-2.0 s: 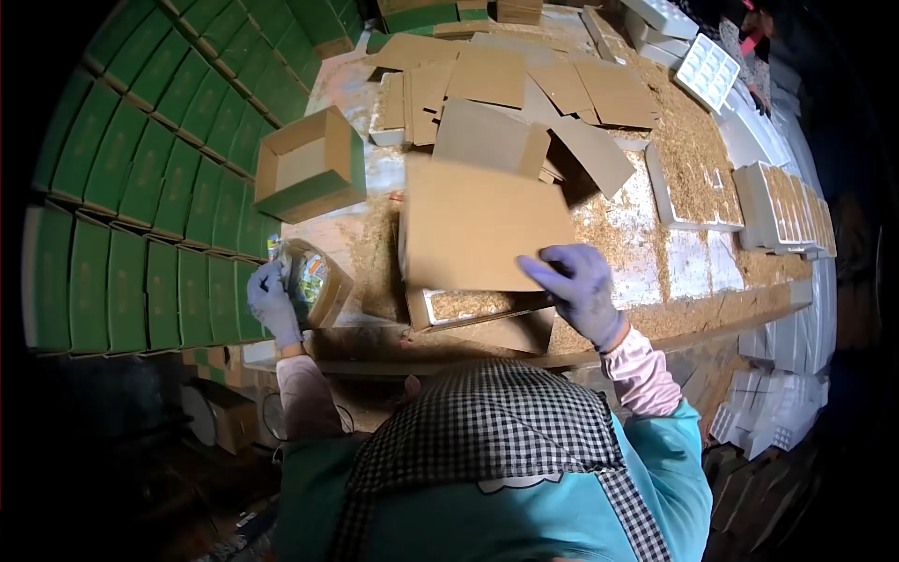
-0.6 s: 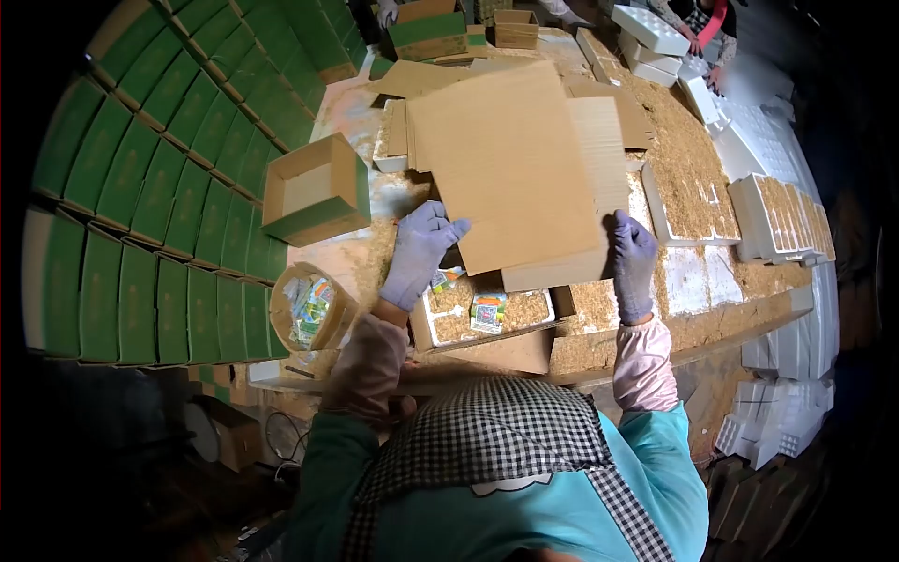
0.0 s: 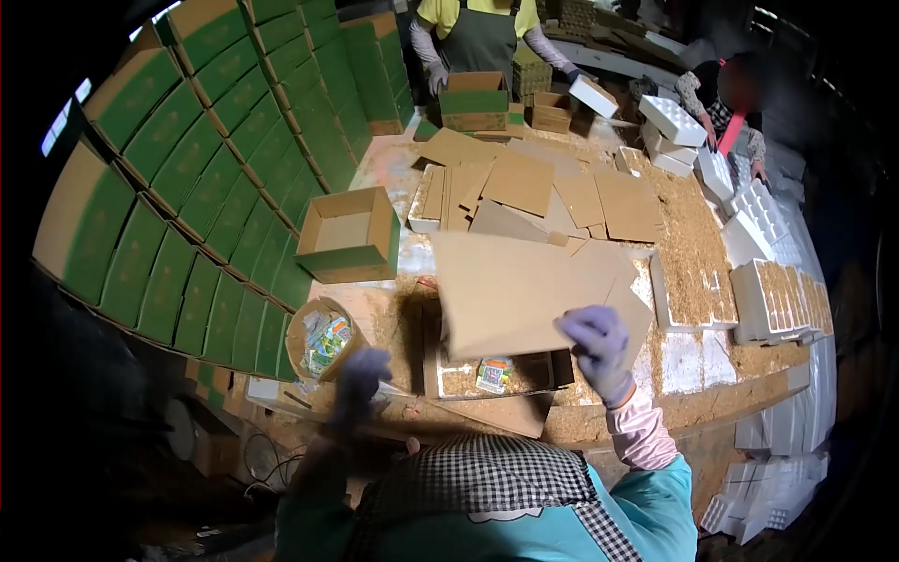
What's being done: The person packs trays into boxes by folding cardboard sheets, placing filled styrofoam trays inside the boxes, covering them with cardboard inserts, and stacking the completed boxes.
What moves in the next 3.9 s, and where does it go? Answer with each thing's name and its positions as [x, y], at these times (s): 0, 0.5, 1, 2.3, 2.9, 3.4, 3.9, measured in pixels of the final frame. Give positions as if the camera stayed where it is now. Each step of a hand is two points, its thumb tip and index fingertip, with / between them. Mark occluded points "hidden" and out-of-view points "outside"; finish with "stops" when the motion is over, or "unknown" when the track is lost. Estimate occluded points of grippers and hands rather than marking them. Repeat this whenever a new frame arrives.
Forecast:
green and brown cardboard box: [499, 361] [499, 361] [485, 341] [341, 221] stops
tan cardboard sheet: [517, 292] [483, 345] [490, 348] [328, 212] stops
green and brown cardboard box: hidden hidden hidden hidden [481, 357] [498, 346] [504, 354]
left hand: [394, 370]/[391, 359] [398, 354]/[400, 338] [468, 355]/[448, 336] [315, 276]/[307, 259] [397, 381]/[390, 341] [469, 370]/[474, 321] [477, 362]/[484, 341]
right hand: [569, 337]/[560, 318] [466, 383]/[457, 345] [512, 367]/[516, 320] [399, 221]/[410, 213] [535, 418]/[571, 393] [538, 299]/[580, 282] [566, 395]/[585, 366]

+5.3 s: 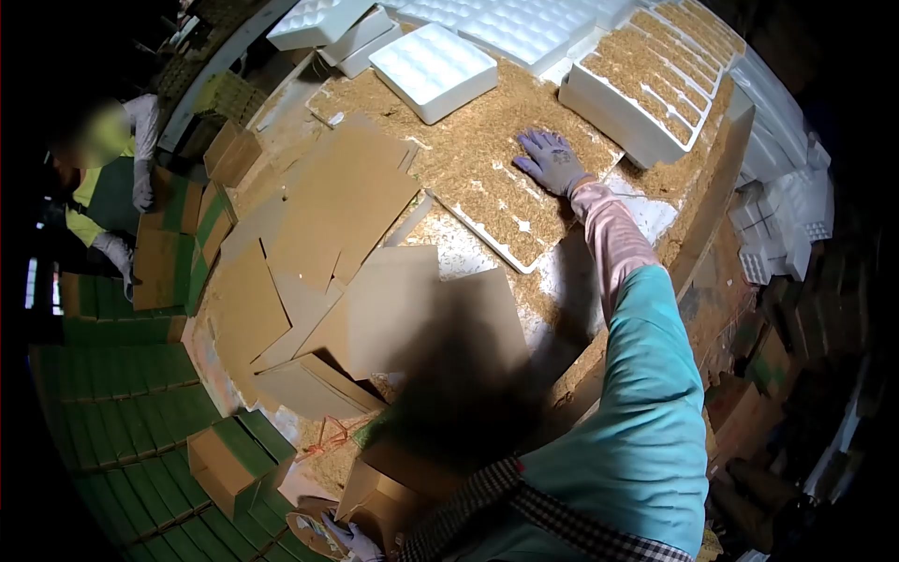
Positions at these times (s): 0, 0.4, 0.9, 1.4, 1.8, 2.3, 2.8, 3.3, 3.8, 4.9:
pale cardboard sheet: [478, 323] [478, 323] [478, 323] [478, 323] [478, 323] [478, 323] [462, 326] [425, 491] [408, 479] [234, 424]
green and brown cardboard box: [393, 485] [397, 487] [403, 475] [368, 520] [400, 505] [397, 512] [397, 512] [397, 512] [397, 512] [208, 469]
foam tray filled with husks: [492, 211] [492, 211] [515, 276] [370, 544] [384, 523] [384, 523] [384, 523] [384, 523] hidden hidden
left hand: [350, 521]/[320, 513] [351, 528]/[320, 519] [351, 521]/[325, 511] [331, 495]/[314, 482] [352, 537]/[347, 528] [325, 511]/[324, 510] [312, 531]/[307, 525] outside [406, 502]/[395, 492] [239, 519]/[231, 520]
right hand: [509, 170]/[515, 139] [540, 240]/[580, 223] [575, 295]/[597, 259] [382, 546]/[372, 500] [436, 472]/[423, 451] [458, 453]/[435, 431] [493, 397]/[488, 380] [444, 487]/[401, 468] [419, 501]/[394, 482] [241, 487]/[242, 461]

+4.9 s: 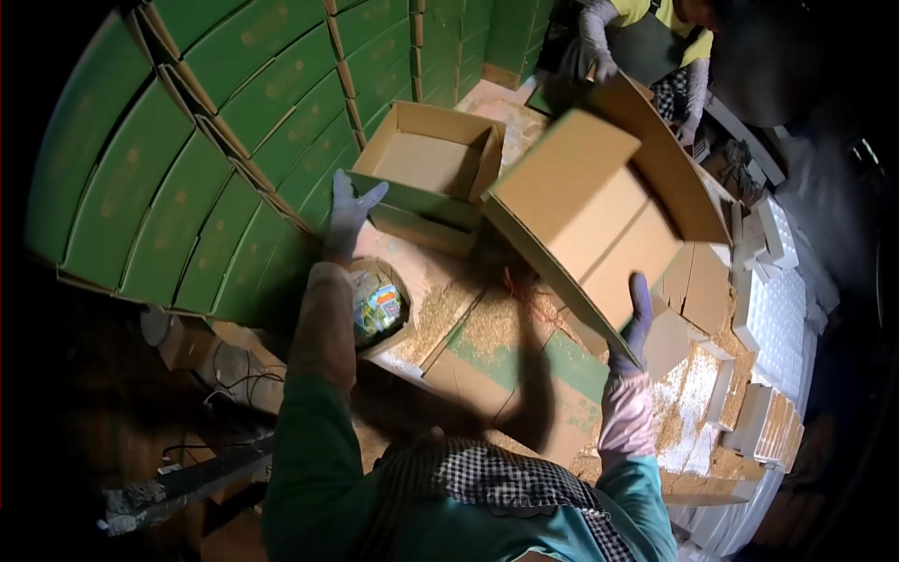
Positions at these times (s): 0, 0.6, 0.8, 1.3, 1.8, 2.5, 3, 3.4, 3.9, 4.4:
green and brown cardboard box: [601, 211] [429, 142] stops
green and brown cardboard box: [520, 379] [520, 379] [527, 383] [596, 423] [603, 427] [585, 410] [576, 409] [562, 404] stops
foam tray filled with husks: [531, 188] [531, 188] [531, 188] [531, 188] [531, 188] [531, 188] [531, 188] [531, 186] [538, 175] [537, 147]
left hand: [387, 192]/[356, 170] [442, 339]/[440, 291] [445, 399]/[455, 354] [486, 398]/[475, 353] [561, 415]/[593, 370] [534, 405]/[538, 362] [531, 360]/[535, 325] [522, 217]/[520, 220] [536, 200]/[540, 204] [539, 143]/[497, 144]
right hand: [633, 279]/[622, 265] [547, 309]/[577, 281] [533, 453]/[586, 425] [603, 471]/[641, 436] [604, 399]/[655, 374] [593, 432]/[593, 417] [564, 428]/[586, 401] [612, 423]/[618, 417] [608, 430]/[620, 424] [611, 425]/[620, 416]

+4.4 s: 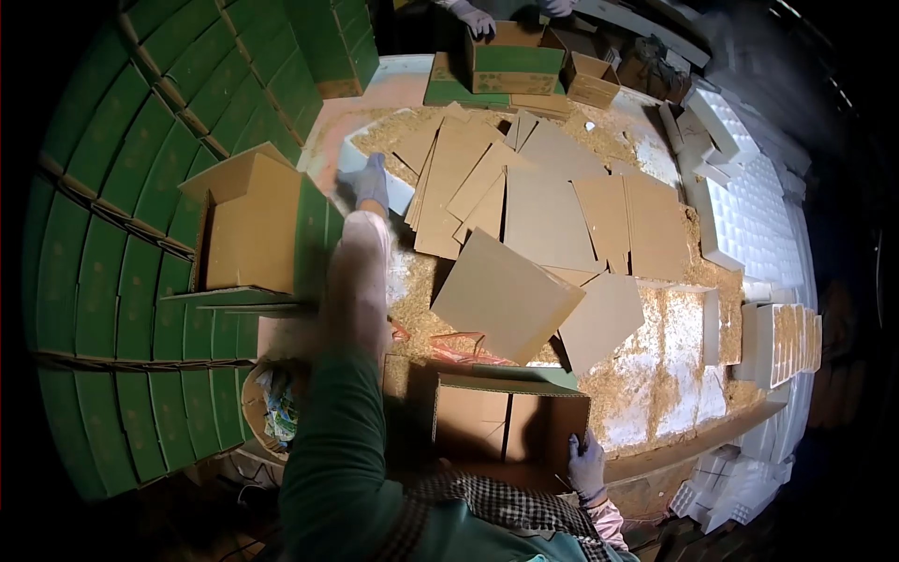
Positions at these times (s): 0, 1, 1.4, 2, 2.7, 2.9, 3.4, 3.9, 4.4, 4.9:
creased cardboard sheet: [601, 320] [601, 320] [601, 320] [614, 329] [631, 405] [615, 412] [503, 439] [500, 441] [492, 395] hidden
green and brown cardboard box: [508, 429] [499, 462] [502, 455] [514, 447] [495, 431] [495, 431] [495, 431] [499, 430] [482, 376] [190, 222]
foam tray filled with husks: [382, 157] [520, 403] [479, 409] [498, 407] [498, 407] [498, 407] [498, 407] hidden hidden hidden
left hand: [377, 155]/[338, 177] [473, 419]/[495, 404] [429, 430]/[446, 412] [470, 451]/[463, 430] [296, 391]/[294, 387] [285, 404]/[284, 398] [395, 433]/[397, 424] [439, 419]/[437, 395] [363, 399]/[341, 352] [205, 285]/[195, 270]
right hand: [571, 439]/[582, 424] [579, 431]/[580, 406] [582, 436]/[583, 409] [625, 348]/[624, 344] [652, 445]/[668, 426] [635, 452]/[647, 436] [507, 472]/[490, 462] [523, 450]/[538, 415] [543, 407]/[539, 379] [229, 209]/[253, 189]

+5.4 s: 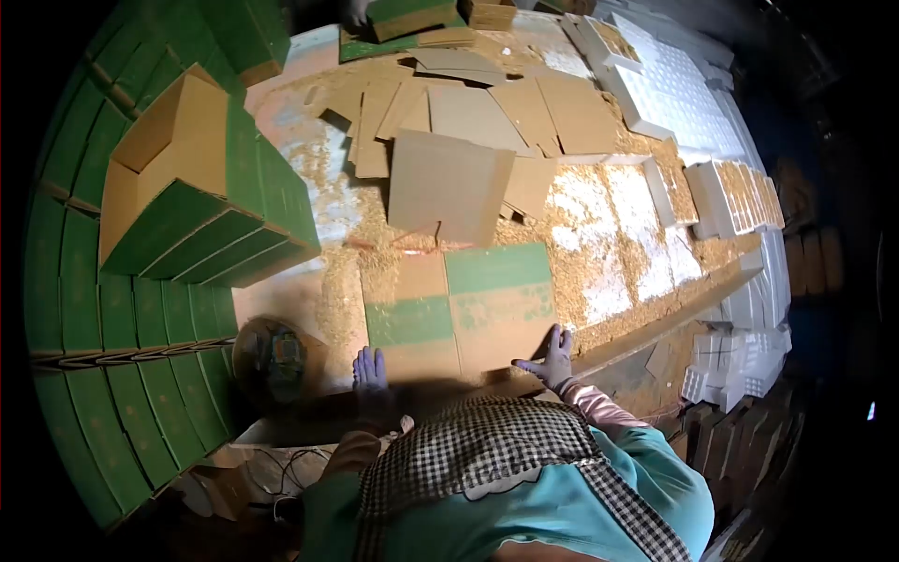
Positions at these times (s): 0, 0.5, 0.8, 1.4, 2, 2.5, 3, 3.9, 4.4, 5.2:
green and brown cardboard box: [457, 312] [539, 301] [525, 321] [516, 326] [517, 309] [519, 301] [523, 301] [466, 312] [523, 295] [524, 294]
foam tray filled with husks: [671, 190] [671, 190] [671, 190] [671, 190] [671, 190] [671, 190] [677, 228] [577, 301] [517, 281] [517, 281]
gray-brown cardboard sheet: [528, 185] [528, 185] [528, 185] [528, 185] [528, 185] [528, 185] [528, 185] [528, 185] [528, 185] [560, 146]
left hand: [397, 384]/[377, 351] [401, 366]/[396, 353] [433, 304]/[428, 311] [473, 338]/[479, 307] [464, 319]/[440, 271] [482, 298]/[460, 267] [483, 295]/[469, 268] [444, 267]/[450, 250] [430, 294]/[422, 279] [385, 330]/[384, 315]
right hand: [515, 359]/[561, 323] [610, 323]/[641, 294] [573, 285]/[588, 251] [615, 305]/[632, 282] [584, 322]/[567, 300] [646, 272]/[636, 261] [675, 261]/[670, 266] [631, 293]/[627, 253] [562, 275]/[568, 261] [565, 165]/[564, 144]

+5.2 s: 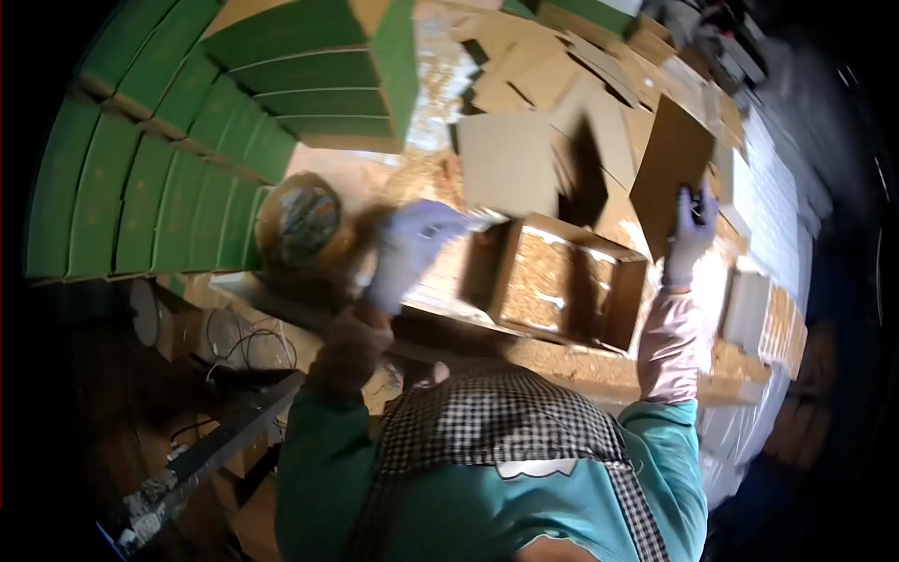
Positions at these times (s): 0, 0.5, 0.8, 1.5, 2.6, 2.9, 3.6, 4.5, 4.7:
green and brown cardboard box: [569, 285] [569, 285] [580, 295] [562, 284] outside outside stops
gray-brown cardboard sheet: [670, 176] [575, 291] [590, 303] [560, 287] hidden hidden hidden hidden hidden
left hand: [442, 238]/[449, 224] [542, 306]/[551, 278] [531, 286]/[537, 269] [541, 291]/[529, 255] [231, 73]/[235, 60] [292, 133]/[281, 123] [659, 360]/[656, 346] [712, 307]/[704, 299] [711, 303]/[702, 294]
right hand: [668, 191]/[677, 173] [549, 329]/[541, 309] [624, 325]/[623, 311] [593, 307]/[624, 279] outside [514, 231]/[514, 210] [664, 440]/[670, 429] [800, 372]/[794, 364] [793, 361]/[785, 354]

